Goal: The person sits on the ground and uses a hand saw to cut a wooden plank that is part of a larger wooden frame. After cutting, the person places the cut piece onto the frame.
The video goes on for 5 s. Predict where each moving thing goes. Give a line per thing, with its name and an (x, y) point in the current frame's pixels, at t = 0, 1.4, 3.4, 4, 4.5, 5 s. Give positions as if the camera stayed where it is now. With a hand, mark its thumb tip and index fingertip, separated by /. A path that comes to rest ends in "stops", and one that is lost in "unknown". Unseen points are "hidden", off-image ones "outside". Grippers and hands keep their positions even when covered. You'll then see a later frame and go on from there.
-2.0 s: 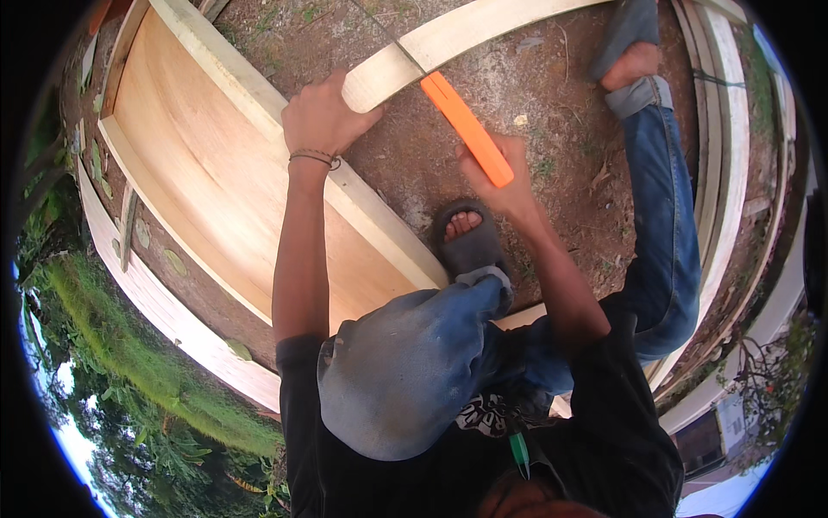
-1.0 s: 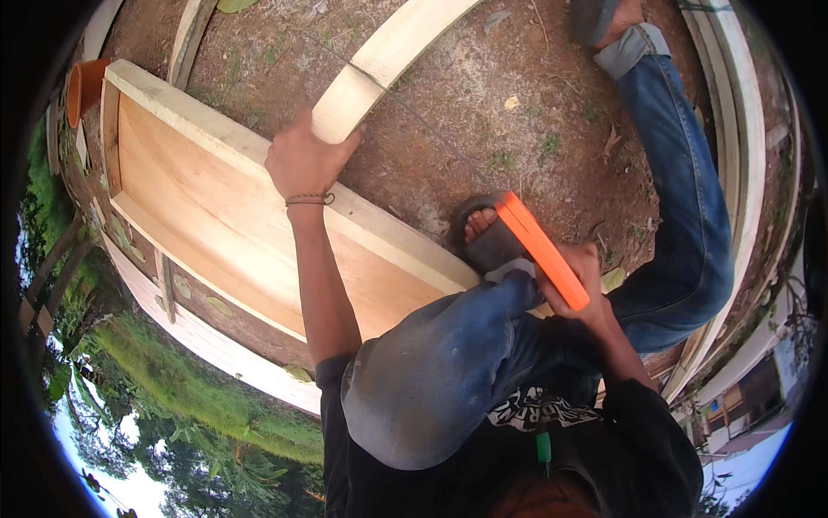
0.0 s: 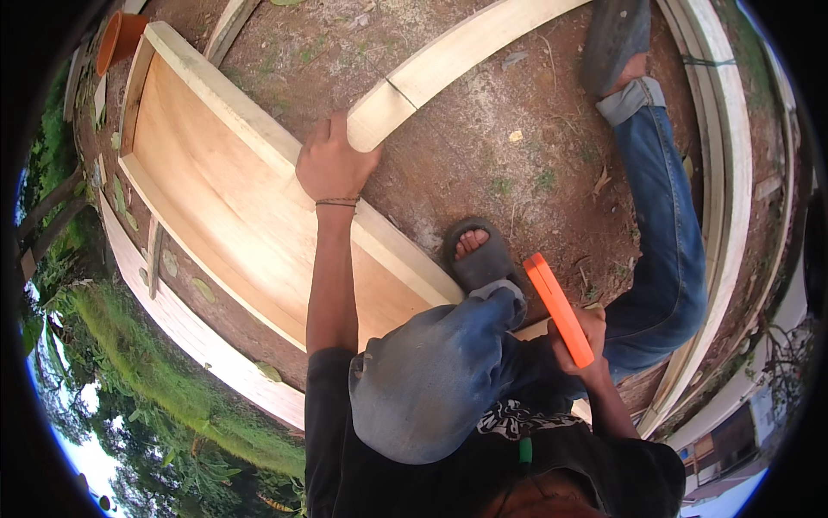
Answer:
hand saw with orange handle: (547, 287) (442, 111) (464, 122) stops
long pale wooden plank: (433, 67) (458, 46) (461, 63) (459, 52) stops
left hand: (375, 138)/(344, 113) (399, 123)/(354, 104) (409, 130)/(377, 103) (408, 126)/(375, 104) (403, 127)/(376, 99) (402, 131)/(373, 103)
right hand: (545, 313)/(540, 303) (454, 151)/(462, 158) (470, 157)/(476, 162) (468, 155)/(478, 164) (468, 157)/(474, 163) (469, 162)/(476, 165)

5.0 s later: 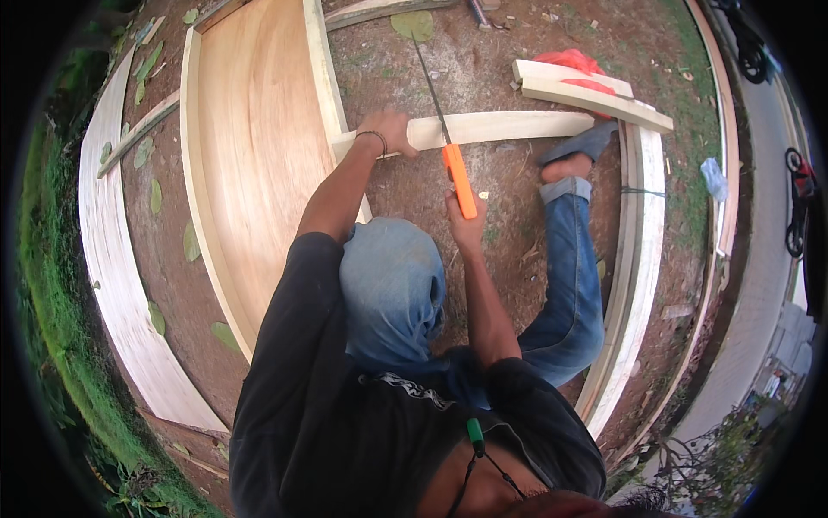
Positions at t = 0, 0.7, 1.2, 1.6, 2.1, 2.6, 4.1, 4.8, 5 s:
hand saw with orange handle: (455, 163) (453, 164) (456, 172) (466, 180) (456, 162) (463, 146) (446, 149) (448, 151) (461, 153)
left hand: (411, 156)/(401, 129) (408, 156)/(401, 133) (408, 159)/(398, 136) (417, 164)/(404, 143) (406, 156)/(403, 123) (416, 142)/(412, 112) (365, 156)/(357, 121) (390, 165)/(390, 129) (401, 161)/(395, 128)
right hand: (447, 195)/(449, 200) (446, 196)/(448, 197) (449, 199)/(451, 201) (457, 209)/(462, 213) (449, 194)/(449, 200) (459, 172)/(460, 183) (443, 172)/(446, 170) (448, 176)/(451, 178) (456, 182)/(457, 189)

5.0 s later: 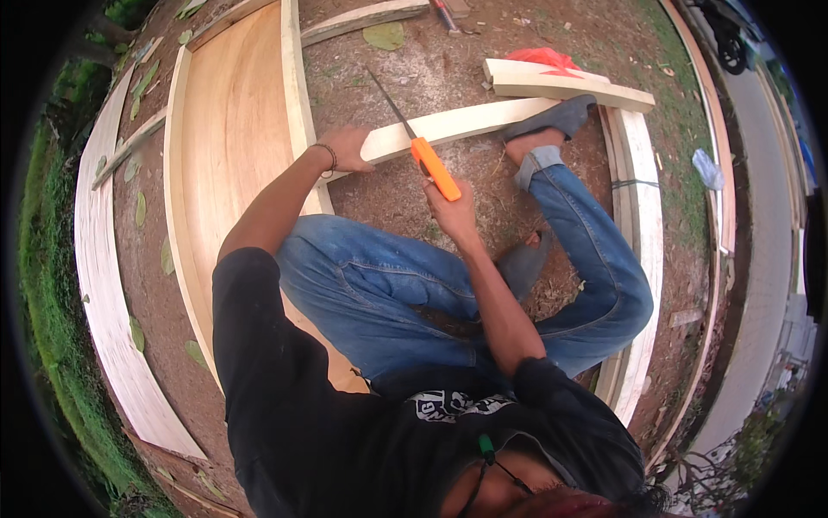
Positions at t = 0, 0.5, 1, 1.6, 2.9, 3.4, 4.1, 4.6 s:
hand saw with orange handle: (427, 155) (484, 243) (465, 211) (437, 179) (495, 279) (472, 259) (428, 171) (439, 214)
long pale wooden plank: (440, 126) (422, 131) (431, 161) (432, 127) (422, 135) (416, 138) (429, 126) (441, 123)
left hand: (367, 171)/(361, 139) (372, 175)/(362, 152) (387, 214)/(377, 190) (364, 172)/(362, 151) (368, 180)/(363, 145) (368, 179)/(361, 149) (369, 169)/(362, 141) (360, 166)/(349, 132)
right hand: (424, 186)/(426, 195) (484, 274)/(482, 287) (466, 242)/(468, 250) (437, 214)/(438, 219) (493, 307)/(488, 304) (478, 287)/(475, 283) (427, 214)/(429, 222) (439, 253)/(441, 253)

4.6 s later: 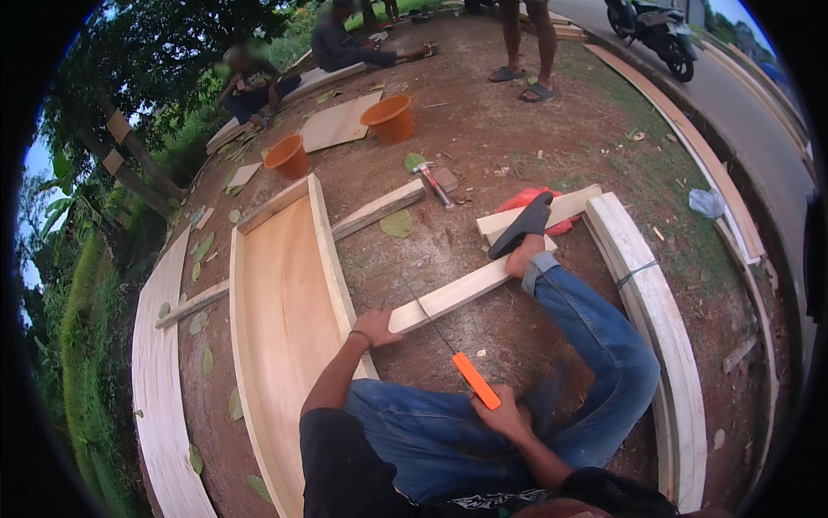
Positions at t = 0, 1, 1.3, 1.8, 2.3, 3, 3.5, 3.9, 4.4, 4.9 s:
hand saw with orange handle: (467, 368) (466, 369) (454, 369) (465, 361) (478, 378) (471, 370) (480, 380) (465, 364) (461, 359) (470, 361)
left hand: (401, 338)/(388, 310) (409, 317)/(397, 311) (405, 320)/(389, 311) (414, 330)/(393, 320) (415, 333)/(387, 324) (414, 333)/(384, 320) (419, 335)/(389, 319) (419, 334)/(388, 319) (416, 337)/(387, 325) (420, 339)/(392, 330)
right hand: (471, 399)/(475, 399) (460, 407)/(467, 401) (459, 404)/(462, 396) (472, 391)/(475, 396) (480, 410)/(486, 405) (476, 405)/(482, 404) (483, 414)/(490, 416) (472, 397)/(477, 400) (468, 391)/(474, 393) (471, 392)/(478, 398)

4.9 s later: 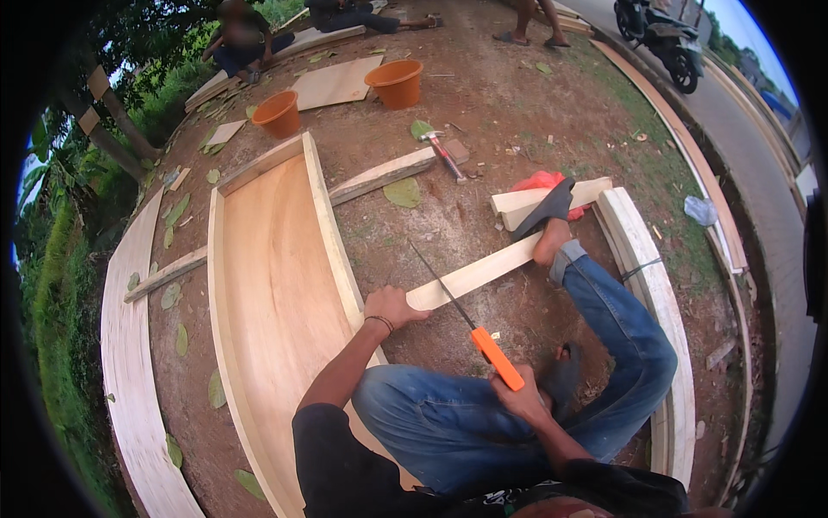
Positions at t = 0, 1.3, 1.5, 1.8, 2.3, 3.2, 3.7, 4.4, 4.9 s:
hand saw with orange handle: (486, 344) (511, 382) (485, 334) (528, 400) (473, 317) (492, 352) (534, 411) (486, 358) (537, 419)
right hand: (489, 377)/(494, 383) (511, 404)/(511, 406) (505, 389)/(505, 393) (521, 412)/(516, 405) (491, 375)/(492, 378) (503, 391)/(503, 391) (530, 423)/(530, 425) (506, 402)/(509, 402) (525, 419)/(522, 421)

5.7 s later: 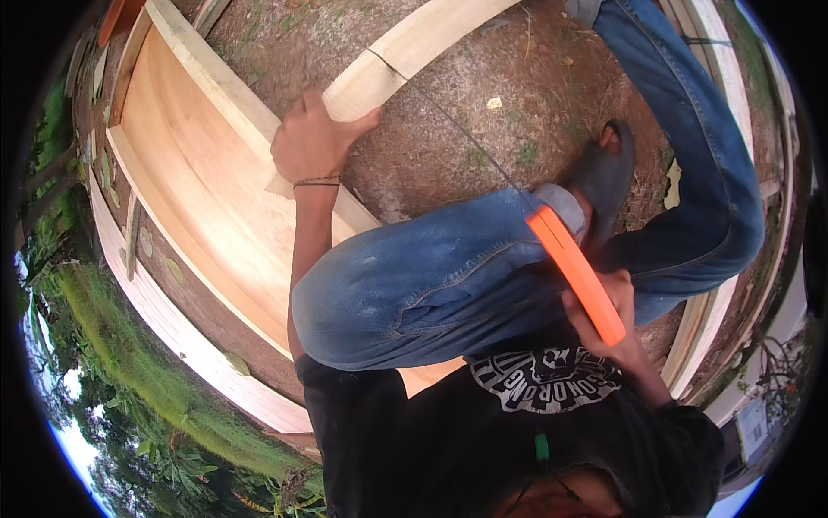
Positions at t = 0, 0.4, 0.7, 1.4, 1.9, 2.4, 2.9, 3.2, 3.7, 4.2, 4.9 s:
hand saw with orange handle: (555, 238) (537, 218) (578, 268) (547, 224) (564, 252) (458, 111) (540, 220) (468, 130) (462, 126) (471, 118) (455, 83)
long pale wooden plank: (408, 45) (410, 46) (387, 51) (404, 49) (405, 50) (414, 38) (405, 48) (412, 37) (415, 31) (422, 27) (417, 21)
left hand: (374, 113)/(317, 105) (383, 111)/(323, 105) (363, 117)/(304, 115) (381, 113)/(327, 105) (380, 114)/(326, 101) (382, 104)/(330, 97) (380, 110)/(328, 103) (381, 104)/(329, 100) (371, 107)/(333, 81) (360, 106)/(342, 84) (360, 104)/(339, 95)
right hand: (556, 278)/(553, 276) (547, 267)/(541, 258) (568, 295)/(563, 282) (560, 275)/(553, 270) (566, 294)/(566, 292) (505, 206)/(508, 203) (553, 275)/(553, 271) (489, 178)/(493, 181) (480, 175)/(482, 174) (489, 167)/(493, 170) (481, 137)/(481, 136)

